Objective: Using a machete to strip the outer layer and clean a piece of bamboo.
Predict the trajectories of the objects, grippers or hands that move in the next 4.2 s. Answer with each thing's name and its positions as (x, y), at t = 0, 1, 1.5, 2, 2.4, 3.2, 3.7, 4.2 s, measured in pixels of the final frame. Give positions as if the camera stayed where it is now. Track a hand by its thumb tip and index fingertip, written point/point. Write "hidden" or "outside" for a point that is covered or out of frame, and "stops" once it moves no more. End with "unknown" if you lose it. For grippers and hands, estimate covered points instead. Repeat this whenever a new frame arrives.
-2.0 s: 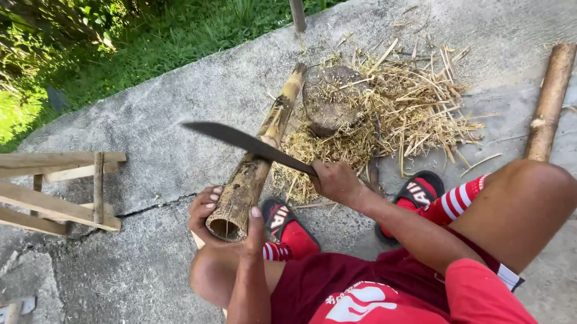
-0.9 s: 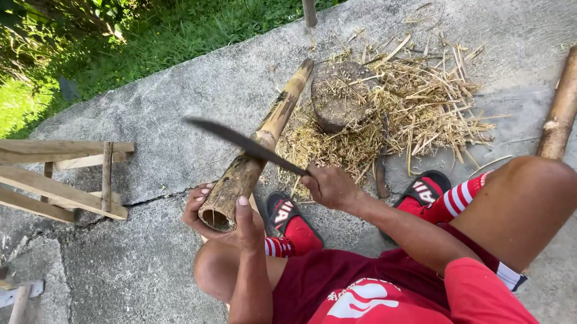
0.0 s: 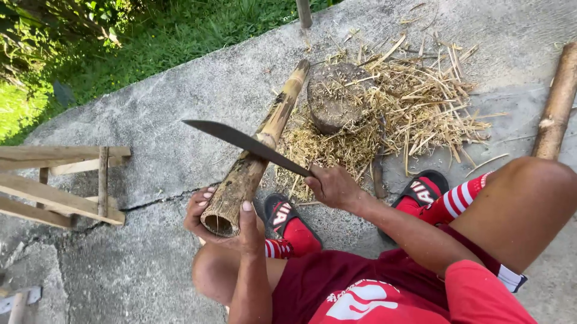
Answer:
machete with long dark blade: (269, 155) (300, 141) (261, 168) (307, 148) (253, 172) (275, 147) (249, 176) (276, 147)
left hand: (244, 202)/(201, 206) (232, 197)/(195, 203) (251, 199)/(206, 201) (248, 197)/(201, 194) (266, 203)/(221, 199) (268, 202)/(224, 193) (263, 203)/(220, 198) (259, 199)/(217, 193)
right hand: (307, 176)/(316, 180) (316, 156)/(320, 172) (303, 191)/(308, 188) (321, 160)/(326, 176) (303, 200)/(310, 196) (311, 175)/(317, 187) (304, 197)/(313, 196) (305, 180)/(312, 183)

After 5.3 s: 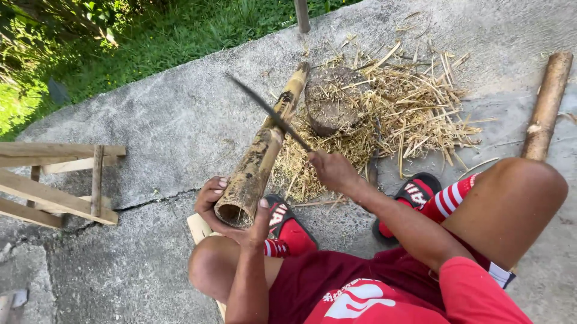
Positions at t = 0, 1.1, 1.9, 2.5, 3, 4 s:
machete with long dark blade: (294, 135) (290, 147) (327, 136) (252, 169) (267, 161) (264, 154)
left hand: (264, 201)/(218, 197) (263, 201)/(220, 192) (251, 186)/(205, 175) (265, 199)/(221, 193) (261, 201)/(219, 194) (247, 199)/(208, 196)
right hand: (309, 159)/(317, 175) (312, 165)/(319, 174) (336, 152)/(338, 171) (300, 193)/(307, 190) (304, 186)/(313, 189) (300, 184)/(309, 188)

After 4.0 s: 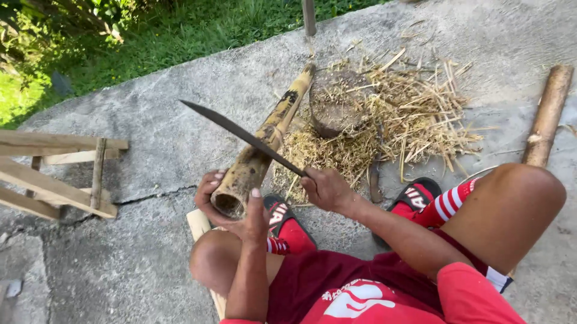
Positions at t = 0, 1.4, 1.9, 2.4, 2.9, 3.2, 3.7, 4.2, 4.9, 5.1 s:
machete with long dark blade: (269, 151) (269, 160) (266, 167) (295, 140) (301, 141) (287, 140) (283, 143) (307, 139) (342, 146) (343, 148)
left hand: (253, 193)/(214, 188) (259, 191)/(221, 186) (261, 189)/(221, 186) (261, 190)/(221, 186) (259, 191)/(220, 188) (255, 190)/(214, 186) (251, 188)/(211, 186) (250, 183)/(208, 182) (261, 183)/(218, 178) (256, 184)/(214, 178)
right hand: (303, 182)/(311, 187) (308, 186)/(314, 189) (307, 191)/(313, 191) (312, 169)/(317, 178) (318, 155)/(324, 170) (310, 160)/(315, 172) (310, 164)/(316, 175) (322, 155)/(326, 165) (340, 152)/(343, 164) (342, 152)/(338, 164)

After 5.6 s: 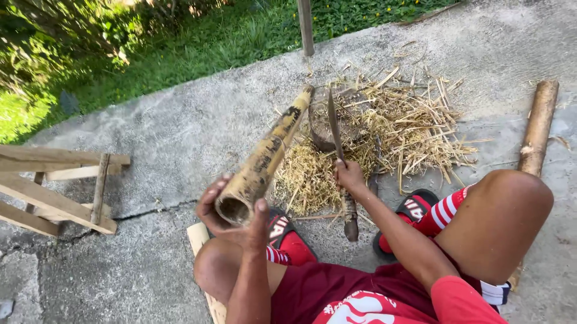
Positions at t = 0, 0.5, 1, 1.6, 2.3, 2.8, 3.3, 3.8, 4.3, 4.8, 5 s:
machete with long dark blade: (341, 156) (331, 159) (297, 146) (246, 171) (279, 146) (265, 162) (252, 169) (264, 168) (297, 136) (283, 149) (265, 169)
left hand: (263, 202)/(219, 193) (259, 197)/(212, 191) (253, 211)/(204, 191) (257, 195)/(220, 193) (259, 194)/(223, 192) (257, 197)/(218, 197) (257, 194)/(219, 195) (260, 198)/(223, 195) (260, 197)/(222, 195) (247, 195)/(211, 197) (246, 196)/(210, 198)
right hand: (337, 161)/(336, 173) (328, 166)/(326, 174) (315, 174)/(313, 180) (307, 188)/(304, 177) (313, 177)/(316, 167) (310, 184)/(311, 181) (306, 186)/(307, 180) (308, 189)/(309, 184) (320, 167)/(320, 170) (309, 174)/(312, 177) (303, 186)/(308, 186)

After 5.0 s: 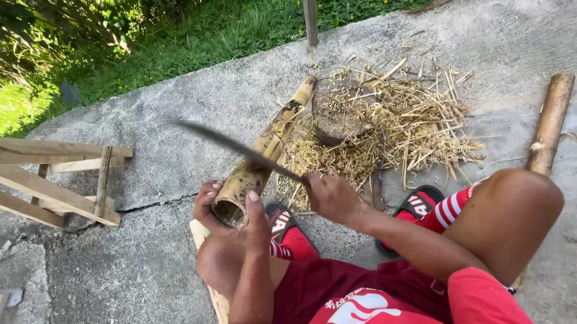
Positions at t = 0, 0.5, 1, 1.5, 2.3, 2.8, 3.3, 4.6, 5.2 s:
machete with long dark blade: (269, 164) (255, 168) (258, 169) (279, 148) (278, 153) (277, 153) (266, 164) (270, 160) (259, 176)
left hand: (250, 194)/(212, 195) (252, 194)/(216, 196) (252, 193)/(215, 193) (252, 190)/(216, 192) (248, 192)/(212, 194) (255, 193)/(215, 192) (259, 198)/(216, 194) stops

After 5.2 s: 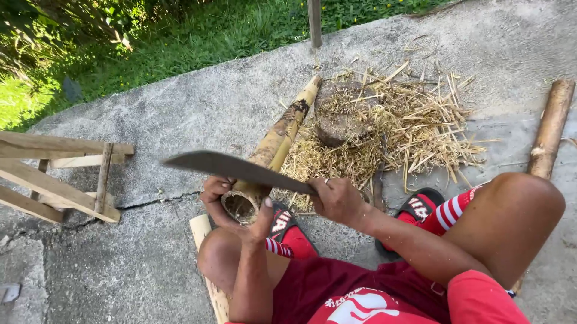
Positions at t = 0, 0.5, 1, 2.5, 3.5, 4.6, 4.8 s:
hollow bamboo pole with dark patches: (272, 151) (271, 151) (274, 150) (276, 147) (278, 146) (285, 149) (285, 154)
machete with long dark blade: (261, 176) (255, 173) (265, 171) (257, 177) (266, 172) (281, 171) (308, 140)
left hand: (265, 196)/(223, 186) (264, 198)/(224, 188) (269, 200)/(229, 189) (274, 202)/(238, 188) (277, 203)/(245, 186) (283, 207)/(251, 190) (286, 208)/(257, 190)
right hand: (309, 188)/(311, 181) (310, 189)/(312, 183) (310, 187)/(314, 182) (314, 191)/(316, 185) (314, 185)/(319, 180) (320, 182)/(323, 182) (329, 159)/(336, 163)

